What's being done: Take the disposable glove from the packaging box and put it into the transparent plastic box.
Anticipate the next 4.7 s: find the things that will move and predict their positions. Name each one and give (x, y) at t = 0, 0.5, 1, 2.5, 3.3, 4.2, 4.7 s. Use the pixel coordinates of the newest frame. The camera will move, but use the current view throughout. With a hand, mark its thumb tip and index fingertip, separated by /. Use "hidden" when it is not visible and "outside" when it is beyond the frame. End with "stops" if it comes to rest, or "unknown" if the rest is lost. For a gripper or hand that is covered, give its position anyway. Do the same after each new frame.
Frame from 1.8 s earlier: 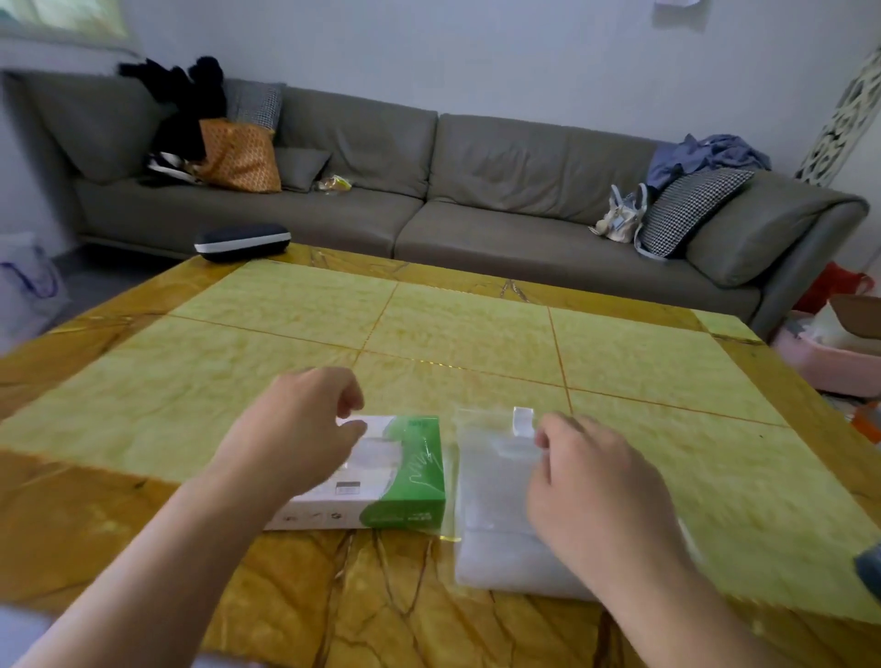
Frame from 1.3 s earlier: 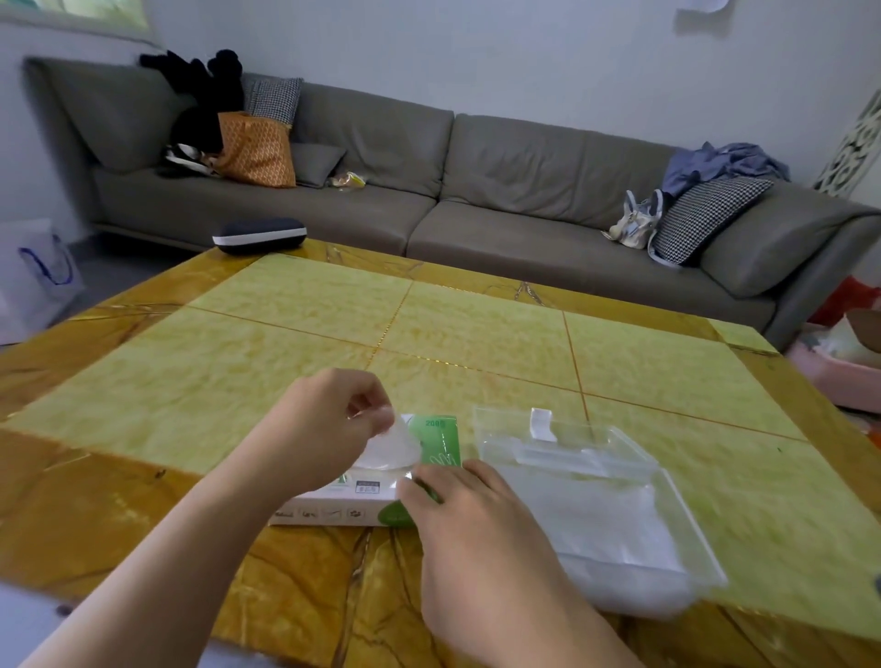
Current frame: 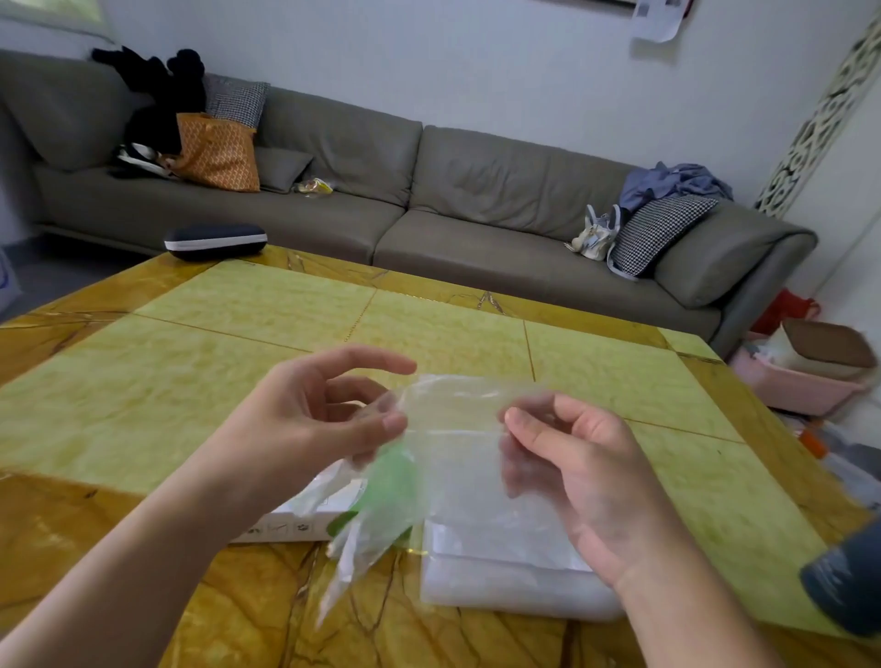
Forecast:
clear disposable plastic glove: (429, 461) (448, 465) (427, 484) (505, 430) (503, 476) (548, 533) (530, 553)
left hand: (403, 428)/(415, 372) (408, 420)/(434, 419) (425, 434)/(418, 399) (480, 459)/(496, 445) (468, 480)/(464, 503) (503, 544)/(529, 524) (533, 556)/(519, 535)
right hand: (508, 426)/(503, 427) (518, 444)/(501, 422) (507, 458)/(499, 434) (584, 416)/(573, 419) (584, 436)/(578, 444) (602, 510)/(602, 516) (577, 507)/(562, 515)

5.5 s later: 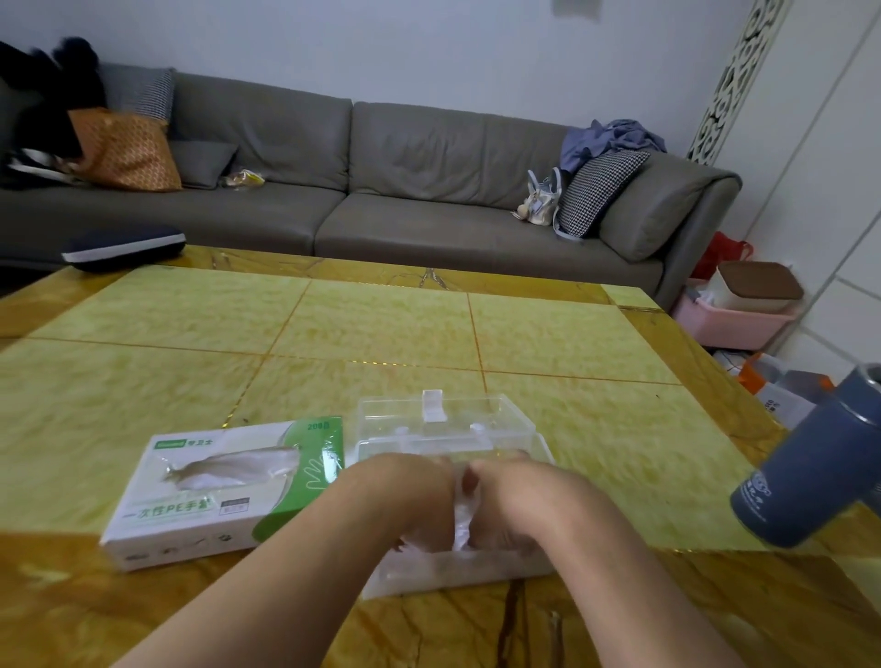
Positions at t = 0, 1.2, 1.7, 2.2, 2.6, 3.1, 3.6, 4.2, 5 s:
clear disposable plastic glove: hidden (267, 470) (276, 470) (270, 473) (255, 478) (238, 464) (258, 466) (291, 407) (376, 456)
left hand: (429, 526)/(463, 467) (220, 488)/(216, 513) (260, 460)/(249, 466) (244, 451)/(233, 466) (264, 446)/(234, 439) (206, 431)/(202, 446) (267, 431)/(258, 460) (254, 366)/(263, 377) (329, 421)/(333, 433)
right hand: (489, 535)/(474, 503) (300, 583)/(267, 492) (298, 584)/(255, 494) (295, 579)/(257, 497) (302, 584)/(266, 503) (301, 578)/(267, 505) (309, 583)/(272, 509) (343, 428)/(344, 379) (455, 407)/(440, 418)

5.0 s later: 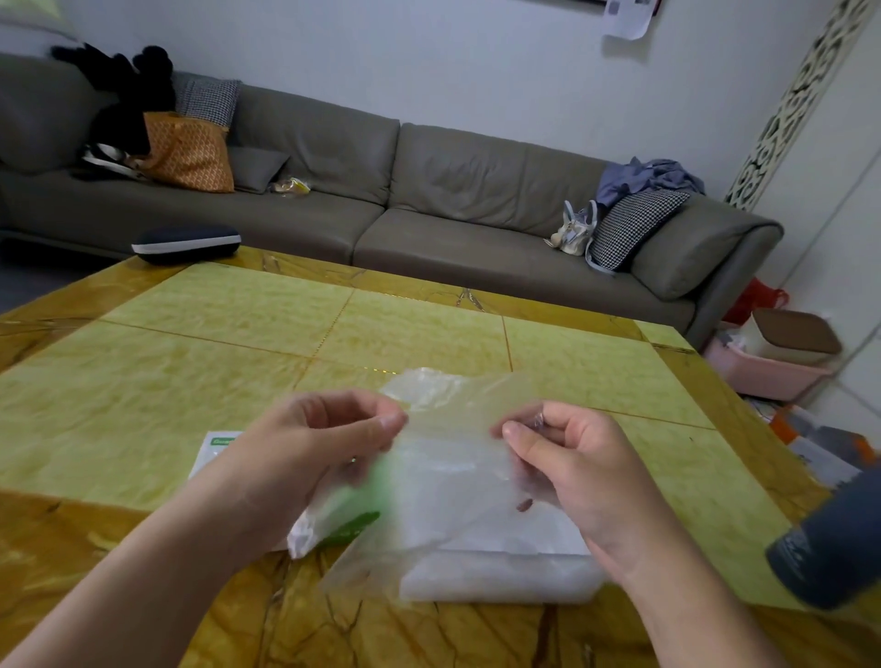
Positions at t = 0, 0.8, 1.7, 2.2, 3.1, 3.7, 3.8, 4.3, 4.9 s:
clear disposable plastic glove: (438, 468) (475, 458) (523, 511) (518, 524) (486, 533) (483, 530) (486, 538) (517, 562) hidden
left hand: (406, 432)/(399, 442) (423, 456)/(428, 446) (528, 532)/(497, 511) (470, 543)/(473, 503) (462, 539)/(489, 523) (446, 522)/(488, 499) (454, 509)/(497, 510) (469, 541)/(471, 545) (279, 462)/(267, 481)
right hand: (510, 429)/(496, 439) (557, 421)/(548, 431) (565, 482)/(566, 495) (609, 515)/(594, 515) (506, 534)/(520, 547) (498, 547)/(487, 511) (506, 540)/(494, 518) (523, 537)/(498, 525) (352, 608)/(325, 493)

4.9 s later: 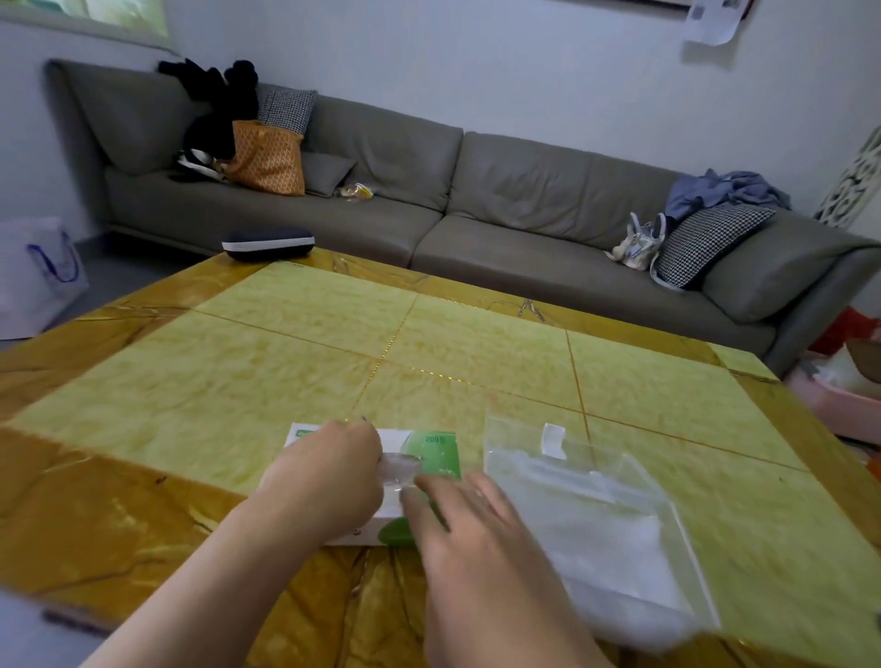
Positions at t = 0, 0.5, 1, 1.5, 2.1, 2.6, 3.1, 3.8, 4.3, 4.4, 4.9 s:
clear disposable plastic glove: hidden (400, 476) (402, 478) (383, 469) (372, 449) (413, 406) (501, 540) (549, 503) (547, 513) (558, 527) (597, 541)
left hand: (361, 460)/(352, 478) (376, 471)/(360, 495) (393, 461)/(391, 463) (370, 417)/(371, 430) (366, 393)/(368, 406) (367, 337)/(372, 343) (506, 471)/(510, 414) (495, 420)/(483, 428) (468, 409)/(462, 391) (555, 433)/(577, 418) (556, 557)/(567, 525)
right hand: (435, 616)/(408, 497) (430, 638)/(402, 552) (423, 596)/(393, 497) (420, 616)/(398, 527) (426, 656)/(410, 543) (425, 562)/(392, 481) (576, 439)/(549, 461) (627, 445)/(613, 440) (641, 462)/(632, 473) (641, 476)/(635, 499) (661, 521)/(674, 530)

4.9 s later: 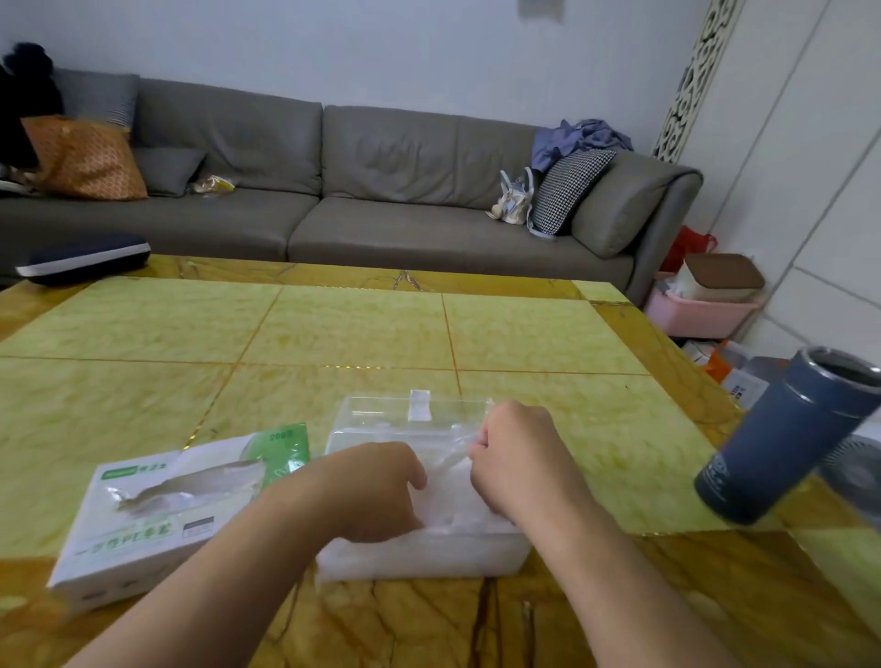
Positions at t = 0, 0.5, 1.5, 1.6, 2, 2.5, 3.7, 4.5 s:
clear disposable plastic glove: (446, 489) (436, 507) (415, 516) (415, 517) (426, 513) hidden hidden hidden
left hand: (408, 515)/(427, 481) (408, 523)/(405, 505) (356, 528)/(402, 502) (354, 538)/(398, 506) (370, 512)/(414, 479) (215, 437)/(230, 438) (251, 468)/(198, 489) (235, 468)/(207, 484)
right hand: (500, 453)/(502, 459) (470, 418)/(463, 413) (451, 539)/(435, 487) (454, 541)/(443, 477) (457, 512)/(440, 494) (371, 474)/(341, 442) (254, 583)/(223, 511) (255, 590)/(225, 515)

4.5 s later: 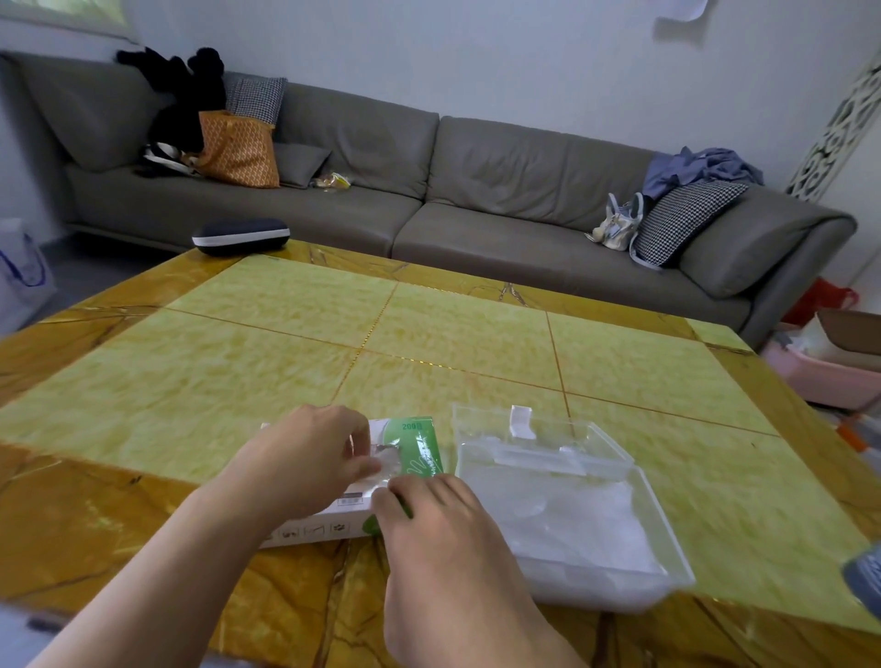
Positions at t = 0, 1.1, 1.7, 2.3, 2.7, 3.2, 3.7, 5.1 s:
clear disposable plastic glove: (380, 464) (365, 358) (469, 448) (496, 459) (515, 462) (532, 481) (579, 514) (567, 553)
left hand: (383, 448)/(358, 457) (356, 345)/(353, 344) (499, 458)/(488, 359) (457, 409)/(470, 355) (478, 441)/(481, 398) (446, 396)/(444, 359) (544, 504)/(548, 508) (539, 537)/(532, 549)
right hand: (403, 565)/(377, 489) (394, 535)/(372, 468) (510, 403)/(519, 414) (548, 411)/(535, 411) (569, 416)/(550, 405) (627, 450)/(624, 465) (631, 478)/(632, 501) (594, 551)/(581, 546)

